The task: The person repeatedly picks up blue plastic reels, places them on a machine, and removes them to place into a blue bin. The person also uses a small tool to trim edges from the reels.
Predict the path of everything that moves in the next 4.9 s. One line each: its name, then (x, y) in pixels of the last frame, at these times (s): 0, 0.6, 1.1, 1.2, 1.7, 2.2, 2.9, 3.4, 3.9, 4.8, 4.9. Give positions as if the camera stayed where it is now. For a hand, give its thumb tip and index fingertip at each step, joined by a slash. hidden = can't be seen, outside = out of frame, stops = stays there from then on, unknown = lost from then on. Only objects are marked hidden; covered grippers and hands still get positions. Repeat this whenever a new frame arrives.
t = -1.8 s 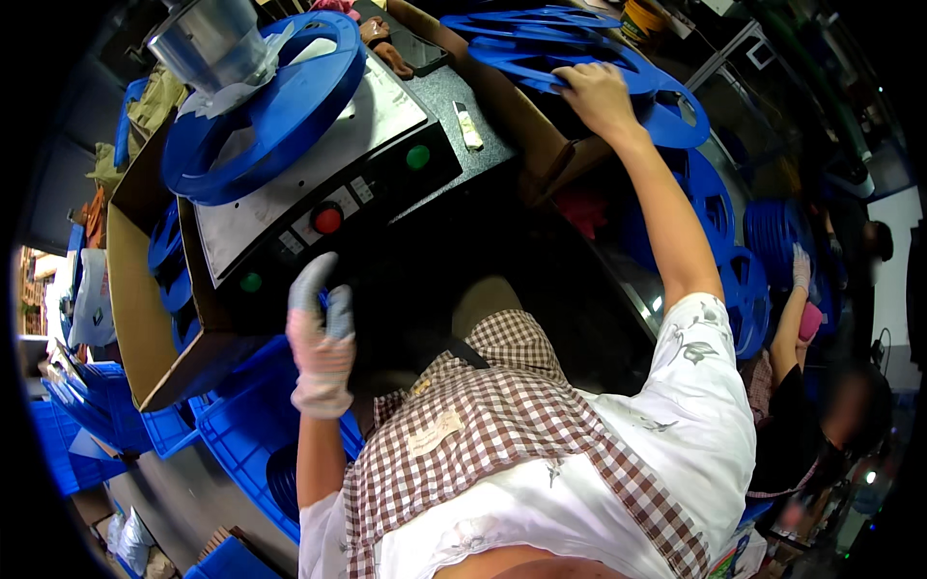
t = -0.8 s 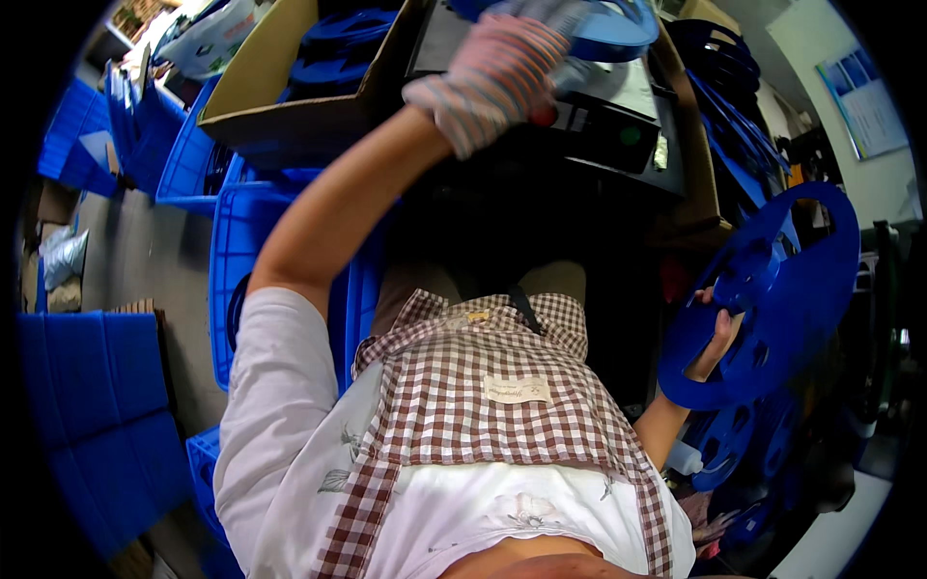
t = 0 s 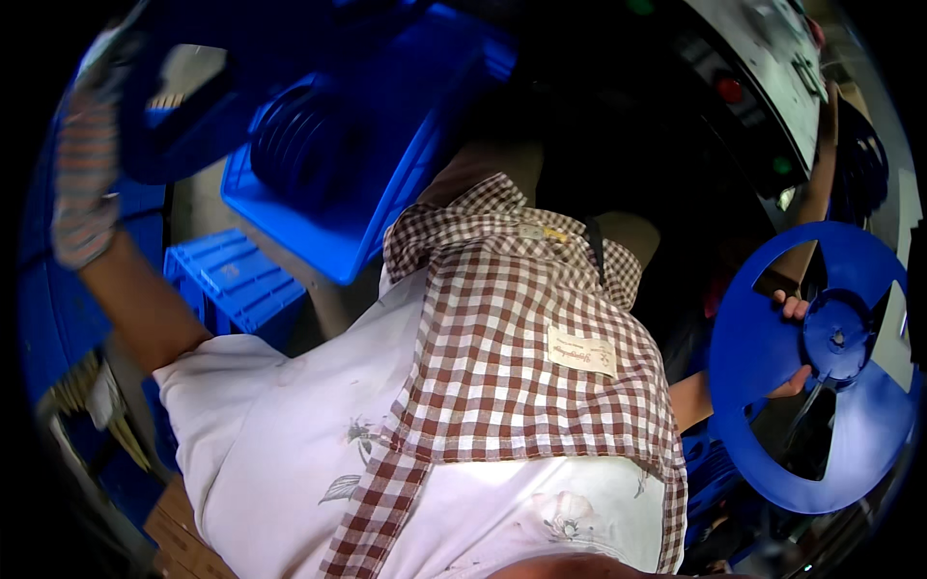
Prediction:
blue plastic reel: (225, 72) (289, 139) (310, 140) (317, 141) (382, 150) stops
blue plastic reel half: (836, 339) (859, 332) (888, 261) (895, 268) (886, 287) (827, 171) (635, 120) (750, 149) (698, 126) (740, 128) (741, 128)
blue plastic reel half: hidden hidden hidden hidden hidden (782, 98) (607, 34) (583, 23) (612, 61) (668, 89) (669, 88)
left hand: (135, 63)/(139, 38) (269, 149)/(272, 144) unknown
right hand: (803, 340)/(803, 290) (812, 368)/(817, 311) (843, 309)/(838, 259) (848, 323)/(843, 270) (833, 331)/(838, 268) (815, 189)/(771, 106) (666, 198)/(675, 107) (749, 156)/(739, 99) (718, 102)/(730, 63) (716, 116)/(726, 70) (716, 117)/(726, 70)

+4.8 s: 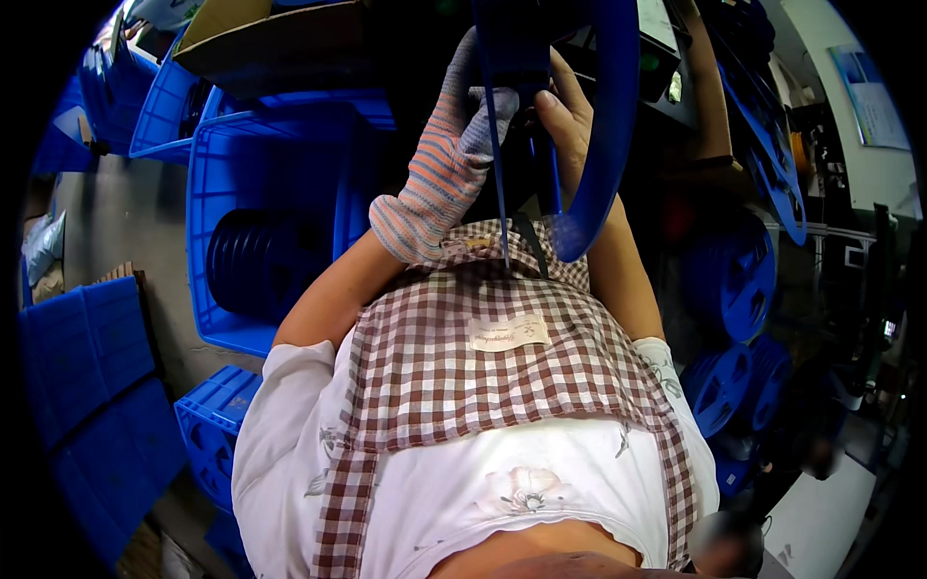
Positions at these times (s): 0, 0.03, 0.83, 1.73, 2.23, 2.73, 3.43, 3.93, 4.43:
blue plastic reel half: (579, 87) (580, 86) (590, 78) outside outside outside outside outside outside
blue plastic reel half: (492, 94) (493, 94) (501, 81) outside outside outside outside outside (256, 15)
blue plastic reel half: hidden hidden hidden hidden hidden (805, 112) (774, 122) (754, 207) hidden
left hand: (514, 121)/(477, 41) (515, 123)/(476, 40) (524, 116)/(487, 37) outside outside (382, 9)/outside (616, 117)/(611, 84) (664, 103)/(703, 58) outside
right hand: (533, 95)/(540, 43) (533, 96)/(540, 43) (539, 97)/(554, 35) outside outside (684, 47)/(713, 24) (779, 199)/(791, 184) (710, 230)/(709, 208) unknown

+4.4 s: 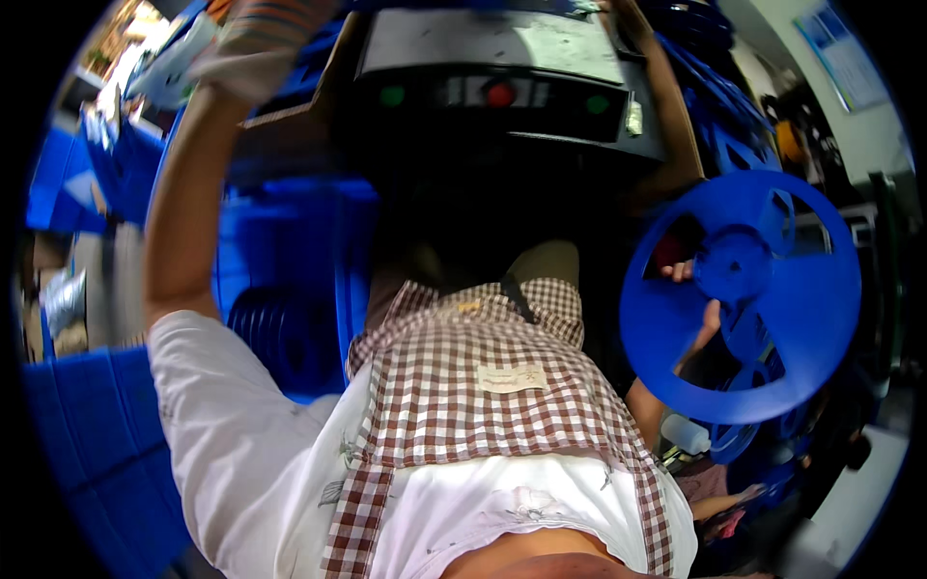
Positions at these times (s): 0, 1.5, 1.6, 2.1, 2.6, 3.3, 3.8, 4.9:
blue plastic reel half: (311, 36) hidden hidden hidden (309, 242) hidden hidden hidden
blue plastic reel half: (307, 55) hidden hidden hidden (297, 257) hidden hidden hidden
blue plastic reel half: hidden (798, 266) (798, 269) (798, 241) (796, 247) (660, 224) (648, 181) (627, 177)
blue plastic reel half: hidden outside outside outside outside (654, 138) (533, 115) (533, 153)
left hand: outside outside outside outside outside (534, 156)/(565, 123) (560, 152)/(538, 98) (560, 173)/(538, 106)

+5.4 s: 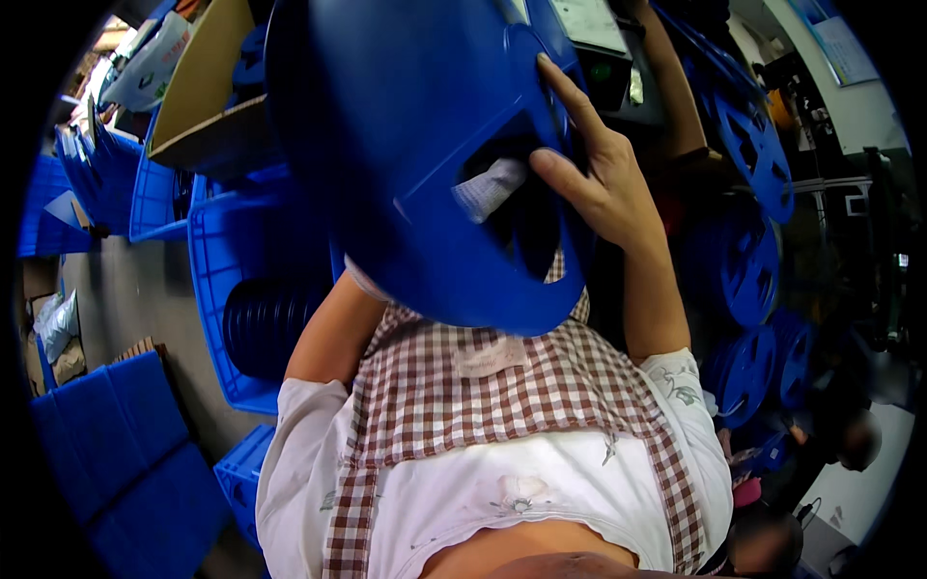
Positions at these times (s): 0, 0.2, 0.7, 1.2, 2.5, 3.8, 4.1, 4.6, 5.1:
blue plastic reel half: (463, 123) (505, 38) outside outside outside outside outside outside (311, 1)
blue plastic reel half: (398, 145) (472, 74) outside outside outside outside outside outside (318, 15)
blue plastic reel half: hidden hidden hidden hidden (808, 204) (806, 142) (864, 97) outside outside
left hand: (477, 171)/(459, 106) (388, 28)/outside outside outside (493, 153)/(501, 121) (626, 177)/(625, 167) (562, 204)/(570, 198) (466, 224)/(472, 208) (262, 46)/(272, 21)
right hand: (530, 157)/(546, 61) (555, 80)/outside outside unknown

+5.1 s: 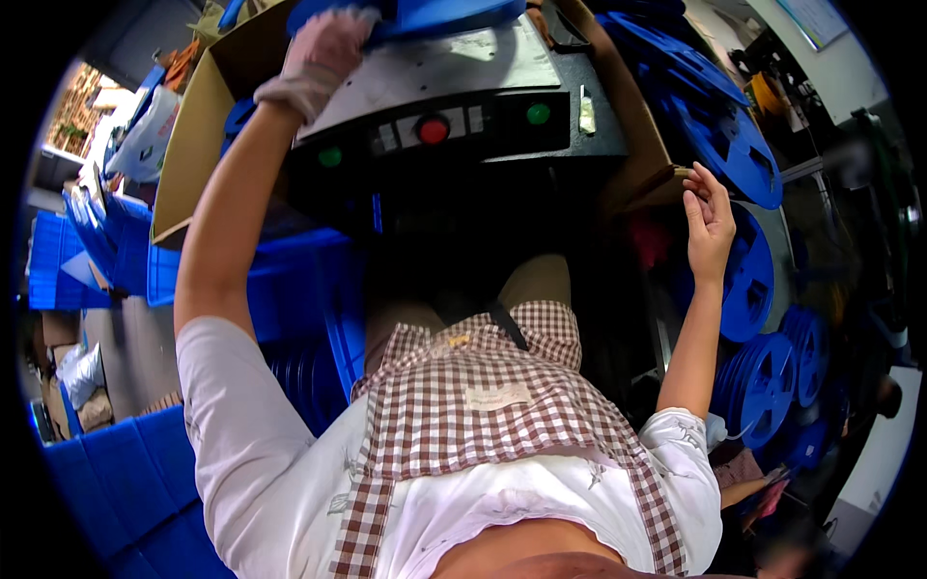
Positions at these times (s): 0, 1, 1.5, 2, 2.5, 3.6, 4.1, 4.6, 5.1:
blue plastic reel half: (406, 9) (290, 336) (294, 312) (301, 335) (307, 356) (307, 356) hidden hidden hidden
blue plastic reel half: (406, 25) (278, 330) (275, 309) (285, 333) (294, 354) (294, 354) hidden hidden hidden
blue plastic reel half: (739, 272) (739, 272) (739, 272) (733, 302) (724, 341) (777, 352) (719, 256) (599, 206) (471, 187)
blue plastic reel half: hidden hidden hidden hidden hidden (290, 47) (594, 187) (509, 200) (405, 180)
left hand: (350, 37)/(367, 15) (262, 328)/(260, 308) (281, 276)/(278, 260) (344, 233)/(350, 219) (272, 176)/(277, 157) (237, 105)/(239, 94) (565, 345)/(592, 287) (519, 264)/(513, 199) (461, 206)/(456, 167)
right hand: (690, 192)/(696, 165) (629, 264)/(634, 239) (757, 246)/(758, 233) (736, 308)/(755, 313) (734, 354)/(752, 358) (757, 384)/(748, 347) (695, 324)/(665, 276) (610, 255)/(569, 217) (524, 233)/(511, 187)

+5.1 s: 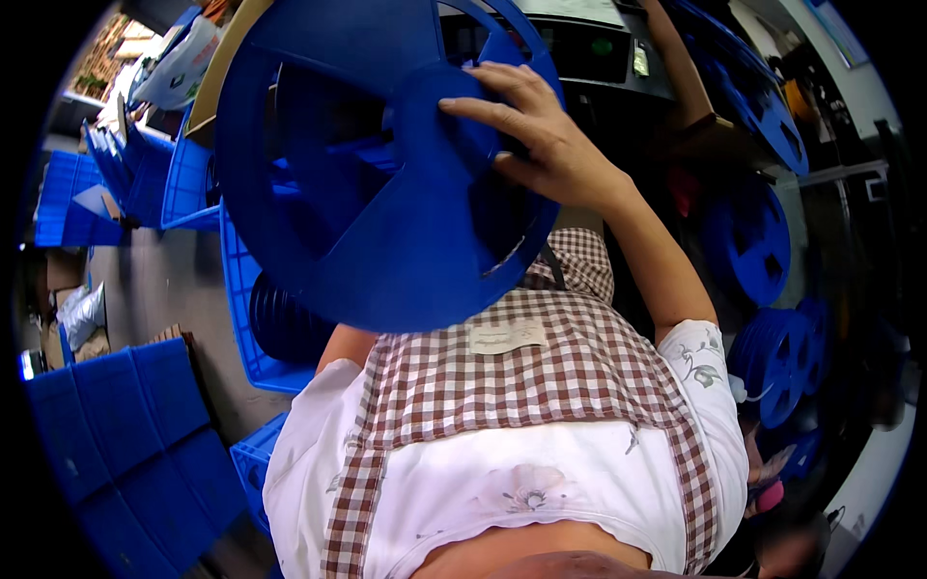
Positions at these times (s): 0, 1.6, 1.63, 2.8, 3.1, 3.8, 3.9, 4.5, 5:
blue plastic reel half: (427, 123) (458, 131) (457, 131) (537, 67) outside outside outside stops
blue plastic reel half: (362, 138) (374, 152) (376, 152) (436, 95) (515, 12) outside outside stops
left hand: (411, 145)/(406, 107) (442, 141)/(437, 100) (444, 142)/(434, 95) (507, 128)/(496, 73) (385, 24)/(400, 14) outside (346, 42)/(296, 0) (339, 61)/(315, 38) (319, 42)/(310, 17)
right hand: (498, 156)/(453, 107) (478, 120)/(487, 66) (480, 120)/(489, 67) (562, 119)/(575, 12) outside unknown

